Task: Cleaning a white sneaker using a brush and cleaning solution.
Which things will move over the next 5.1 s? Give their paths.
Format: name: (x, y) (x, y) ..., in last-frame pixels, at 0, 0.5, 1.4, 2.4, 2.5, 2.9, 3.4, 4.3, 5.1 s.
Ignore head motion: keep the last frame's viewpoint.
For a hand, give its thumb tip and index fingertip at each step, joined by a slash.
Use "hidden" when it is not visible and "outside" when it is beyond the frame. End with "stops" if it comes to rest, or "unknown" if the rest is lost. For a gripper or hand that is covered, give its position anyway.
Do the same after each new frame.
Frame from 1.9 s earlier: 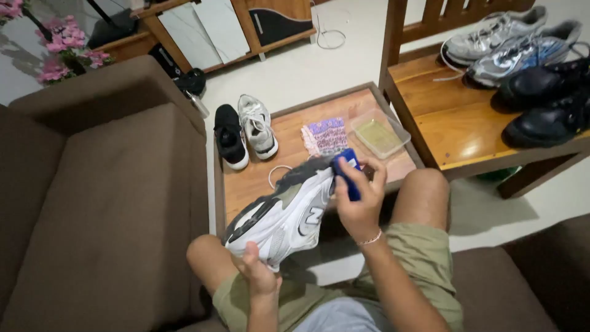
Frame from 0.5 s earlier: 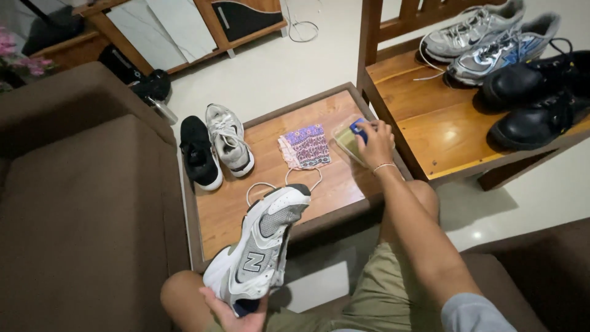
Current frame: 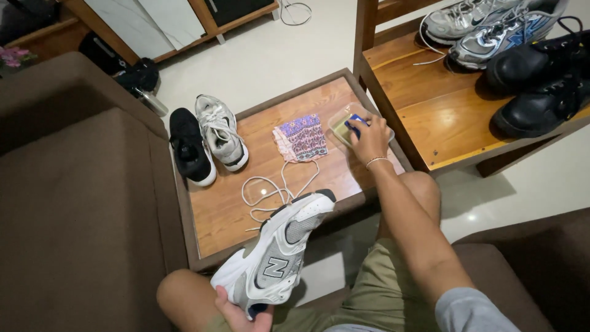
white and grey New Balance sneaker: (274, 253) (275, 253) (277, 241) (273, 262) (275, 270) (274, 273) (282, 268) (278, 273) (270, 269)
blue scrub brush: (356, 124) (357, 126) (292, 240) (299, 251) (326, 230) (316, 246) (344, 217) (321, 248) (294, 299)
left hand: (218, 286)/(241, 262) (220, 287)/(240, 264) (242, 275)/(256, 247) (238, 306)/(243, 270) (237, 316)/(237, 275) (246, 311)/(234, 282) (245, 310)/(242, 277) (239, 315)/(242, 274) (242, 305)/(243, 271)
right hand: (353, 132)/(349, 122) (352, 134)/(350, 126) (294, 259)/(280, 247) (298, 268)/(282, 258) (320, 231)/(313, 218) (309, 252)/(301, 240) (339, 218)/(339, 205) (316, 256)/(310, 244) (294, 312)/(280, 305)

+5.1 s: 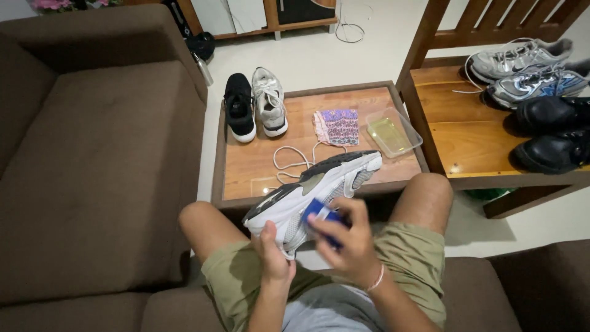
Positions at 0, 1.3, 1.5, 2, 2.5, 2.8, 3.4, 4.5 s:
white and grey New Balance sneaker: (300, 203) (301, 211) (302, 206) (298, 190) (299, 189) (298, 193) stops
blue scrub brush: (323, 219) (332, 202) (359, 165) (388, 118) (388, 126) (385, 129) (388, 125) (388, 124)
left hand: (271, 222)/(274, 201) (253, 222)/(271, 207) (249, 220)/(268, 205) (254, 198)/(268, 193) (256, 190)/(271, 189) (255, 194)/(271, 191) stops
right hand: (317, 233)/(312, 217) (326, 215)/(322, 200) (354, 170)/(354, 156) (386, 125)/(386, 110) (386, 130)/(386, 122) (383, 134)/(384, 126) (385, 132)/(386, 123) (386, 132)/(386, 121)

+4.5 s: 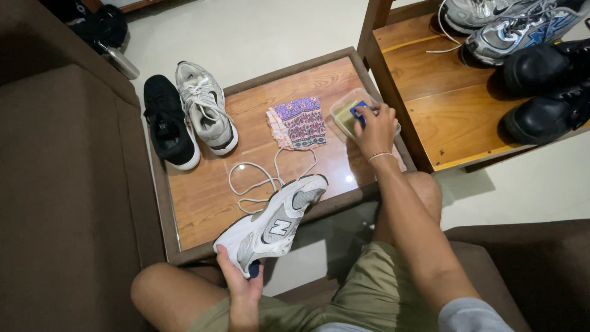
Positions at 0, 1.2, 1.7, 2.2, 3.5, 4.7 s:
white and grey New Balance sneaker: (272, 224) (258, 250) (264, 249) (270, 256) (259, 268) (268, 280)
blue scrub brush: (360, 113) (286, 266) (326, 250) (384, 215) (290, 299) outside
left hand: (220, 244)/(240, 228) (228, 299)/(224, 256) (210, 312)/(223, 255) (199, 324)/(220, 260) (236, 312)/(225, 274) outside/(222, 289)
right hand: (359, 122)/(357, 109) (280, 282)/(261, 278) (315, 263)/(309, 255) (374, 212)/(381, 199) (282, 311)/(272, 300) outside

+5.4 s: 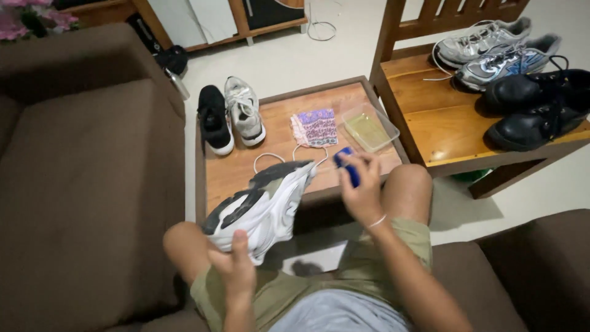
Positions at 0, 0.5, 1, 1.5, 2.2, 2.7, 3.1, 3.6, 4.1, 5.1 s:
white and grey New Balance sneaker: (262, 208) (269, 179) (274, 162) (279, 162) (281, 165) (280, 165) (282, 164) (283, 162) (282, 161) (275, 157)
blue scrub brush: (348, 165) (365, 122) (366, 121) (367, 127) (369, 121) (370, 122) (367, 122) (369, 123) (370, 121) (302, 161)
left hand: (237, 230)/(224, 223) (267, 175)/(245, 164) (276, 151)/(257, 152) (284, 152)/(263, 154) (289, 157)/(258, 141) (289, 159)/(257, 142) (290, 160)/(259, 142) (295, 158)/(262, 141) (293, 158)/(260, 142) (275, 133)/(254, 133)
right hand: (344, 170)/(343, 155) (360, 127)/(361, 117) (365, 126)/(364, 118) (365, 131)/(364, 123) (366, 128)/(364, 122) (366, 128)/(366, 121) (364, 127)/(362, 121) (366, 127)/(365, 121) (367, 126)/(365, 120) (298, 164)/(302, 147)

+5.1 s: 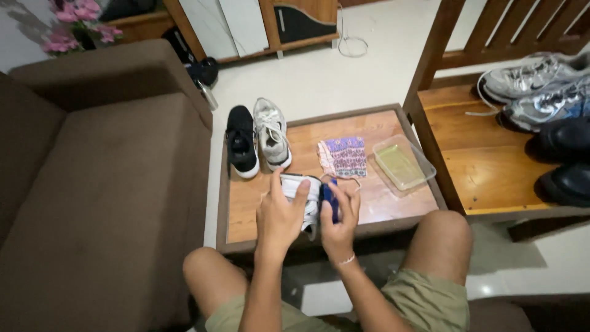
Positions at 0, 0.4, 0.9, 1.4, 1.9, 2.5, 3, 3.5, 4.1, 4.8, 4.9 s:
white and grey New Balance sneaker: (302, 198) (301, 200) (304, 198) (313, 198) (306, 200) (302, 209) (292, 225) (294, 264) (297, 267) (302, 260) (298, 252)
blue scrub brush: (330, 200) (328, 200) (328, 202) (402, 155) (397, 151) (401, 149) (318, 221) (375, 225) (332, 250) (376, 212) (359, 230)
left hand: (306, 176)/(282, 168) (319, 192)/(284, 185) (320, 188)/(288, 187) (329, 192)/(284, 175) (314, 192)/(291, 186) (309, 205)/(285, 201) (271, 235)/(269, 222) (270, 282)/(253, 242) (283, 286)/(269, 252) (268, 284)/(264, 260) (260, 277)/(262, 257)
right hand: (325, 202)/(331, 185) (330, 205)/(335, 189) (328, 210)/(334, 187) (401, 159)/(402, 146) (397, 159)/(397, 145) (400, 156)/(401, 139) (311, 244)/(300, 218) (364, 232)/(364, 210) (332, 273)/(317, 249) (374, 225)/(372, 199) (351, 246)/(345, 224)

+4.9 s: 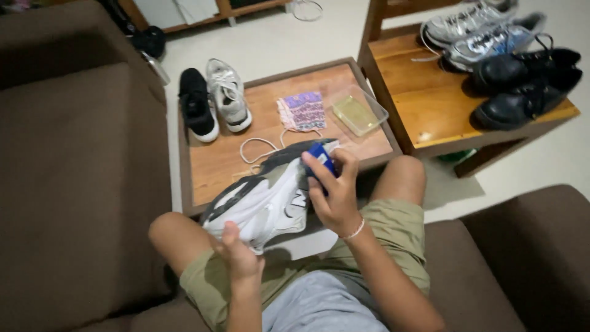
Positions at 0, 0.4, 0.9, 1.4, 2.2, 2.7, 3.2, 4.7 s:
white and grey New Balance sneaker: (267, 198) (268, 193) (252, 190) (259, 165) (261, 144) (268, 146) (269, 148) (276, 148)
blue scrub brush: (320, 161) (295, 188) (362, 104) (353, 108) (355, 106) (364, 101) (340, 106) (357, 94)
left hand: (231, 223)/(232, 209) (231, 217)/(236, 197) (234, 198)/(218, 188) (245, 145)/(210, 135) (242, 148)/(226, 123) (259, 155)/(236, 126) (258, 154)/(236, 128) (254, 142)/(263, 134)
right hand: (314, 178)/(306, 157) (290, 208)/(276, 192) (362, 111)/(361, 97) (351, 116)/(351, 105) (356, 114)/(354, 103) (364, 110)/(361, 98) (338, 114)/(338, 98) (356, 106)/(353, 87)

